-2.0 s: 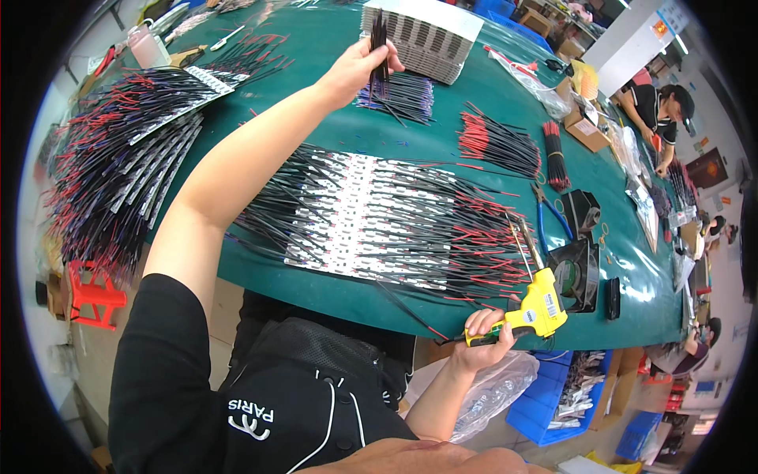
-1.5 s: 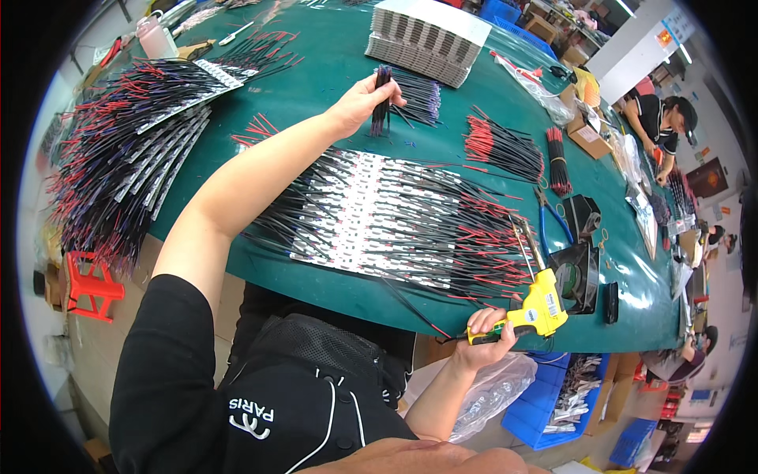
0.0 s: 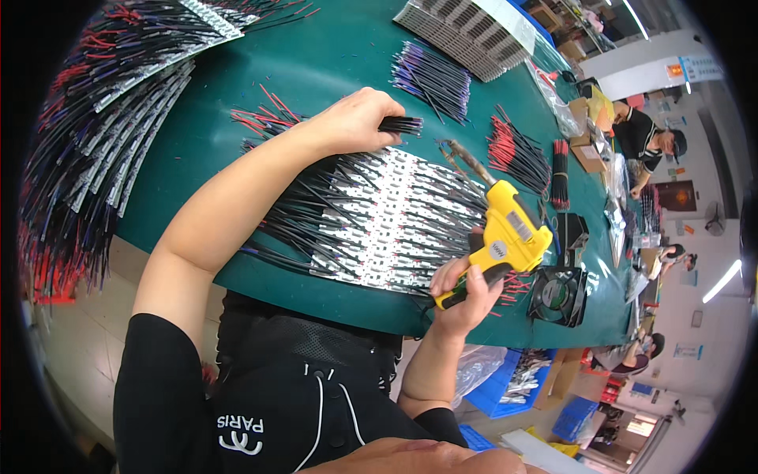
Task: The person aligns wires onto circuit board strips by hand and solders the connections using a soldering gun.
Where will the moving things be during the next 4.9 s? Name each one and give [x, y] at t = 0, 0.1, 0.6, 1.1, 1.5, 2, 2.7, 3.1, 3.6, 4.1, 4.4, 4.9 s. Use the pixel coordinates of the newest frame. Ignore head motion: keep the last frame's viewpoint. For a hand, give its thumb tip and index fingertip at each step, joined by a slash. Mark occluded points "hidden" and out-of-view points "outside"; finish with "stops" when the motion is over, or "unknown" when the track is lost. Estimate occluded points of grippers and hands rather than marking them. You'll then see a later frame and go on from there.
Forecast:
yellow soldering gun: [508, 233] [498, 235] [477, 234] [466, 233] [458, 231] [478, 243] [459, 236] [461, 235] [521, 273] [510, 276] [472, 258] [461, 250]
bundle of black wires with purple tips: [396, 124] [395, 126] [394, 128] [396, 126] [396, 126] [398, 127] [398, 133] [399, 138] [395, 133] [401, 102] [394, 142] [396, 142]
left hand: [396, 138]/[399, 122] [394, 143]/[396, 127] [385, 149]/[381, 137] [384, 151]/[376, 138] [384, 151]/[376, 137] [383, 150]/[375, 138] [381, 155]/[381, 139] [380, 154]/[382, 141] [388, 146]/[381, 136] [405, 114]/[402, 103] [383, 159]/[383, 146] [381, 160]/[377, 149]
right hand: [476, 268]/[479, 230] [465, 267]/[468, 231] [444, 268]/[447, 237] [435, 270]/[436, 251] [426, 268]/[429, 252] [441, 276]/[450, 245] [427, 274]/[431, 255] [431, 274]/[433, 252] [501, 292]/[493, 260] [476, 302]/[474, 265] [443, 289]/[440, 262] [428, 284]/[425, 266]

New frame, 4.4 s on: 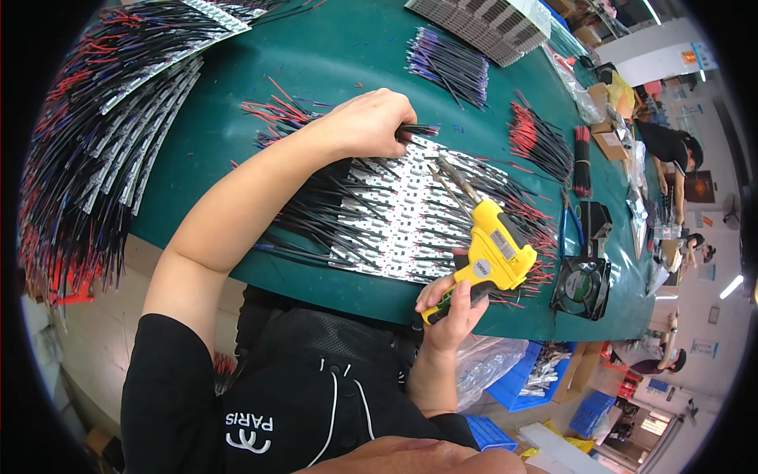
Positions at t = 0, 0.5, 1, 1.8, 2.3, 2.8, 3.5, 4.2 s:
yellow soldering gun: [495, 249] [484, 240] [481, 236] [481, 246] [474, 245] [484, 245] [488, 247] [505, 268]
bundle of black wires with purple tips: [412, 129] [414, 130] [416, 131] [414, 132] [415, 135] [414, 133] [415, 134] [406, 27]
left hand: [401, 147]/[401, 134] [399, 148]/[395, 137] [397, 153]/[393, 139] [397, 154]/[395, 141] [396, 153]/[395, 141] [397, 154]/[393, 140] [397, 155]/[393, 141] [409, 45]/[407, 41]
right hand: [465, 280]/[462, 253] [450, 275]/[447, 257] [447, 271]/[444, 255] [447, 279]/[446, 261] [440, 278]/[442, 260] [446, 278]/[448, 258] [446, 280]/[450, 262] [466, 298]/[467, 276]

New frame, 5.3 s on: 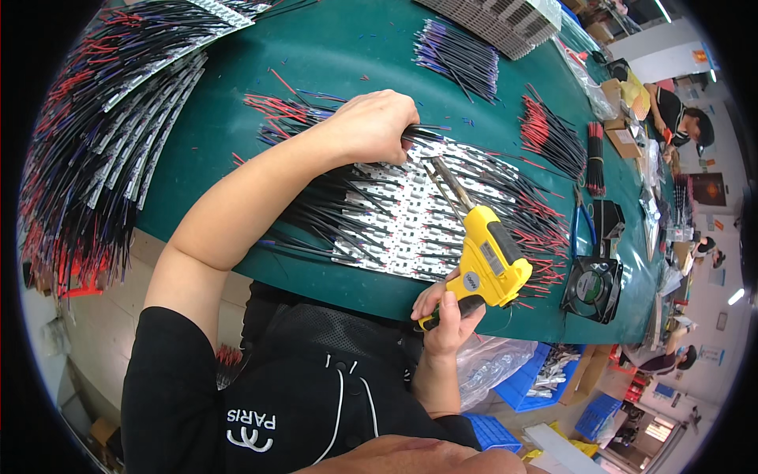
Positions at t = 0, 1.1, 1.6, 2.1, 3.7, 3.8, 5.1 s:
yellow soldering gun: [489, 258] [489, 258] [477, 254] [487, 265] [472, 270] [478, 274] [520, 295]
bundle of black wires with purple tips: [418, 133] [424, 137] [424, 137] [424, 137] [424, 143] [425, 144] [408, 153]
left hand: [398, 149]/[396, 138] [399, 153]/[396, 140] [399, 154]/[395, 140] [399, 153]/[395, 140] [398, 154]/[402, 143] [398, 154]/[402, 143] [399, 155]/[412, 140]
right hand: [447, 292]/[450, 270] [445, 293]/[457, 267] [438, 289]/[444, 270] [445, 298]/[456, 270] [433, 300]/[445, 280] [437, 302]/[449, 282] [488, 321]/[490, 285]

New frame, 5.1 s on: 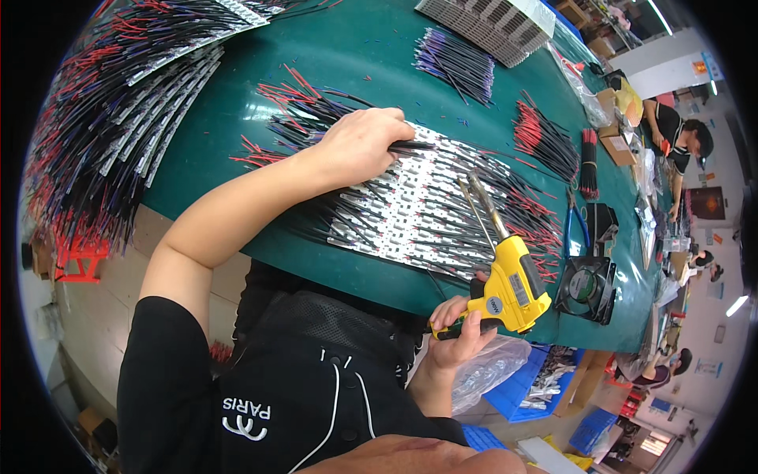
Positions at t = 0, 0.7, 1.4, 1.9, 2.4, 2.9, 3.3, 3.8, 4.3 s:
yellow soldering gun: [512, 284] [471, 264] [464, 259] [483, 266] [468, 259] [477, 261] [466, 256] [479, 268] [467, 263]
left hand: [398, 147]/[410, 134] [394, 164]/[393, 151] stops
right hand: [480, 308]/[482, 275] [437, 292]/[445, 272] [433, 288]/[438, 274] [448, 295]/[464, 274] [438, 289]/[445, 274] [444, 288]/[451, 270] [436, 286]/[445, 267] [442, 296]/[457, 275] [436, 292]/[443, 278]

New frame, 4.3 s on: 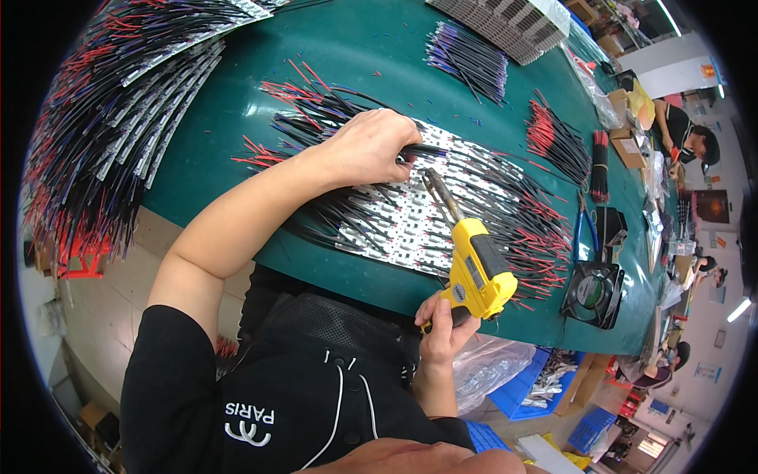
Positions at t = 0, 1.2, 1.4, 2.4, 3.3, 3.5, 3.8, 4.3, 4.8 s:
yellow soldering gun: [476, 269] [501, 291] [501, 293] [476, 287] [485, 290] [479, 289] [471, 286] [488, 294] [496, 298]
bundle of black wires with purple tips: [419, 150] [347, 39] [401, 148] [415, 162] [419, 165] [418, 166] [419, 169] [417, 169] [323, 20]
left hand: [402, 168]/[403, 150] [365, 49]/[364, 39] [401, 151]/[416, 136] [396, 181]/[393, 167] [398, 181]/[396, 164] [396, 184]/[398, 165] [397, 181]/[402, 163] [397, 180]/[403, 161] [321, 28]/[327, 22]
right hand: [445, 299]/[451, 284] [467, 314]/[477, 284] [467, 315]/[477, 287] [440, 314]/[450, 298] [450, 317]/[472, 290] [442, 316]/[454, 298] [437, 314]/[449, 298] [452, 321]/[476, 290] [459, 325]/[483, 295]

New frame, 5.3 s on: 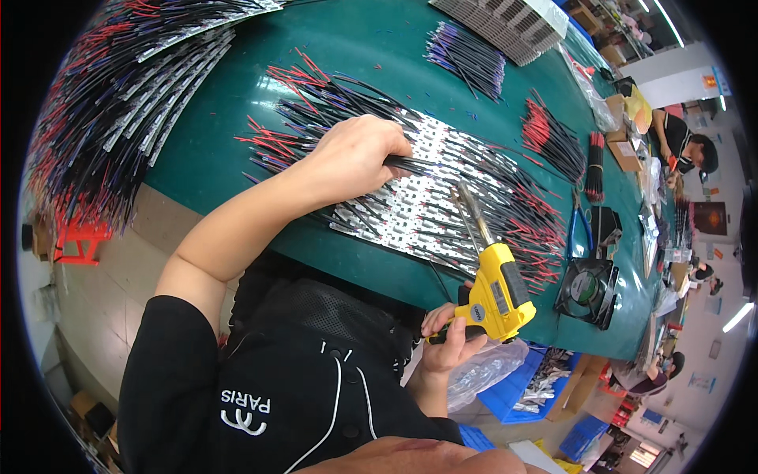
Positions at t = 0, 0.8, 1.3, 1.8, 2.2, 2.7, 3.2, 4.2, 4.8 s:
yellow soldering gun: [496, 293] [475, 292] [464, 285] [460, 282] [472, 286] [465, 284] [468, 282] [462, 288] [474, 294]
left hand: [393, 168]/[404, 153] [389, 175]/[388, 164] [388, 178]/[386, 168] [389, 179]/[388, 166] [390, 180]/[392, 163] [390, 181]/[392, 166] [391, 180]/[392, 164] stops
right hand: [462, 314]/[474, 286] [438, 318]/[462, 290] [431, 311]/[440, 294] [424, 312]/[445, 286] [435, 316]/[461, 285] [431, 310]/[441, 295] [431, 310]/[446, 292] [426, 314]/[437, 298] [437, 321]/[466, 289]

